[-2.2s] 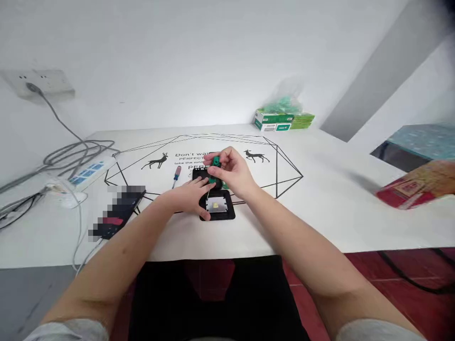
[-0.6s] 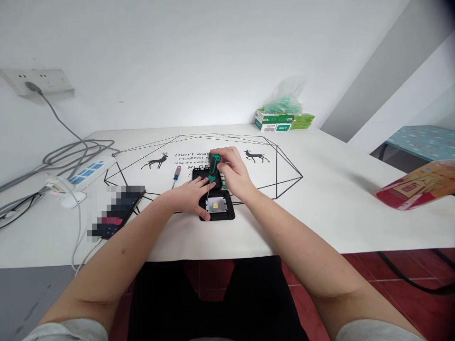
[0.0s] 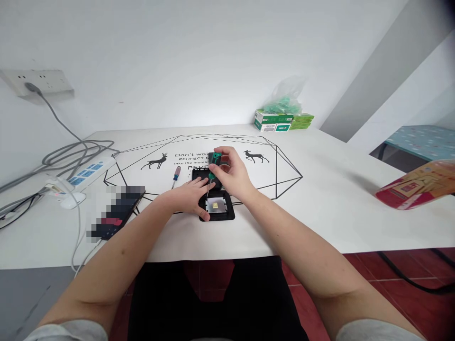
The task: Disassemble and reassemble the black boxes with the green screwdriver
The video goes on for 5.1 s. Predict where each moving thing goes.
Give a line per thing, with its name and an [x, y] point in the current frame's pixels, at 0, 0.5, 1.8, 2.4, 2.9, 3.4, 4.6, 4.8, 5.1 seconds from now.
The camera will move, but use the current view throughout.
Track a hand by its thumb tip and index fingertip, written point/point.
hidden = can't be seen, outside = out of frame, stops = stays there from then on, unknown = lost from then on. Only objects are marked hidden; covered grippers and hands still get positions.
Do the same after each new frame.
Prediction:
green and black screwdriver: [213, 171] [223, 160] [213, 177] [209, 180] [207, 187] [208, 183] stops
right hand: [210, 167]/[212, 153] [225, 154]/[232, 142] [210, 172]/[211, 159] [206, 178]/[205, 166] [210, 176]/[205, 173] [213, 167]/[209, 168] [213, 167]/[206, 169] [207, 178]/[211, 168] [208, 173]/[208, 165]

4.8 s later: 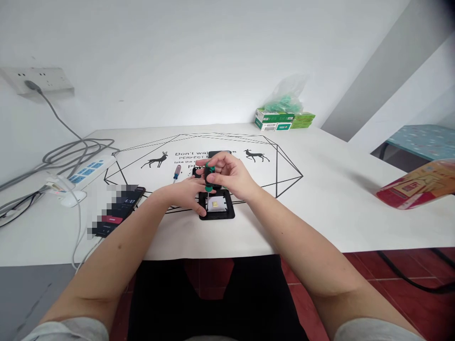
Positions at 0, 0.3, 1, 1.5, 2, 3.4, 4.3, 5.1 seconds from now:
green and black screwdriver: [209, 183] [211, 180] [208, 180] [211, 179] [207, 178] [210, 176] [222, 168] [220, 171]
left hand: [206, 217]/[215, 194] [205, 217]/[215, 195] [205, 217]/[215, 195] [205, 217]/[215, 195] [205, 217]/[215, 194] [204, 217]/[213, 195] [205, 209]/[206, 211] [186, 173]/[189, 173]
right hand: [208, 176]/[211, 167] [208, 172]/[208, 164] [209, 167]/[205, 164] [210, 171]/[205, 163] [211, 165]/[204, 163] [205, 173]/[210, 157] [215, 162]/[220, 149] [215, 169]/[214, 159]

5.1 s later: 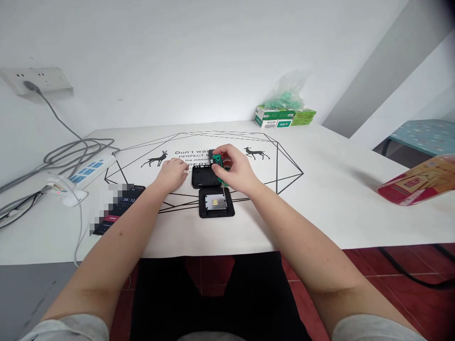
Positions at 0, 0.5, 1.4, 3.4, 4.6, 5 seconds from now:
green and black screwdriver: [220, 169] [220, 168] [225, 172] [242, 268] [224, 156] [224, 165]
left hand: [186, 172]/[188, 172] [215, 204]/[216, 186] [215, 203]/[215, 184] [201, 209]/[213, 187] [214, 202]/[214, 183] [214, 202]/[215, 184]
right hand: [214, 167]/[213, 157] [216, 166]/[215, 155] [217, 168]/[227, 160] [190, 232]/[189, 217] [220, 174]/[215, 150] [219, 148]/[218, 156]

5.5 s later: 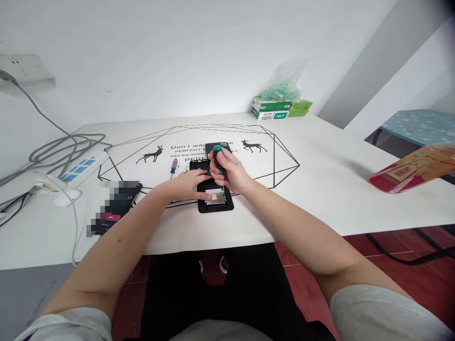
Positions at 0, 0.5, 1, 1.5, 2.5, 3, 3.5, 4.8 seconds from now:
right hand: [215, 151]/[211, 159] [215, 151]/[212, 159] [218, 151]/[213, 159] [221, 150]/[215, 157] [225, 157]/[211, 147] [228, 147]/[223, 151] [227, 150]/[222, 149] [221, 152]/[223, 149]

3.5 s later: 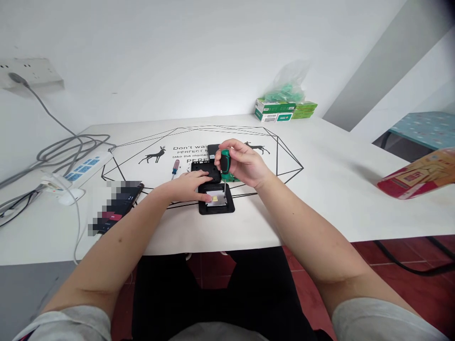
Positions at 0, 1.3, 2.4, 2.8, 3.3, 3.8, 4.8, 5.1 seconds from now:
green and black screwdriver: [225, 168] [224, 166] [226, 164] [227, 163] [225, 162] [230, 154] [257, 150] [261, 166]
left hand: [214, 199]/[212, 180] [213, 199]/[211, 179] [214, 199]/[211, 180] [214, 199]/[211, 180] [212, 199]/[210, 180] [212, 189]/[213, 178] [183, 168]/[187, 171] [183, 167]/[188, 166]
right hand: [228, 151]/[223, 151] [223, 153]/[225, 150] [219, 159]/[226, 148] [229, 156]/[222, 148] [217, 157]/[217, 147] [227, 143]/[234, 134] [256, 139]/[258, 134] [254, 159]/[256, 154]

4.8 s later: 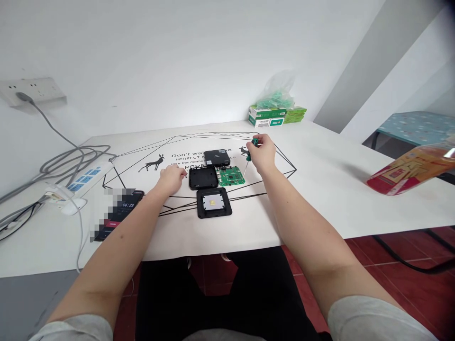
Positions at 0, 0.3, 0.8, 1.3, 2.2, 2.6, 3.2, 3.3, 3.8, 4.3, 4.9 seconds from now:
green and black screwdriver: [251, 154] [256, 169] [251, 169] stops
silver metal plate with yellow pad: [213, 202] [213, 202] [213, 202] [214, 195] [237, 196] stops
green circuit board: [231, 176] [231, 176] [231, 176] [231, 176] [231, 176] [225, 176] [225, 164] [225, 162] [203, 163] [199, 173] [199, 174]
left hand: [182, 174]/[186, 177] [182, 174]/[187, 173] [187, 179]/[194, 176] [192, 177]/[197, 174] [204, 199]/[207, 188] [203, 198]/[206, 188] [197, 178]/[197, 173] [195, 176]/[196, 171] [202, 175]/[198, 165] [202, 182]/[190, 183] [199, 184]/[188, 182]
right hand: [250, 144]/[252, 139] [250, 163]/[251, 158] [217, 200]/[214, 192] [221, 204]/[216, 197] [233, 196]/[230, 191] [237, 187]/[234, 188] [233, 164]/[234, 164] [233, 160]/[236, 160] [214, 167]/[218, 167] [208, 180]/[207, 181] [206, 184]/[205, 183]

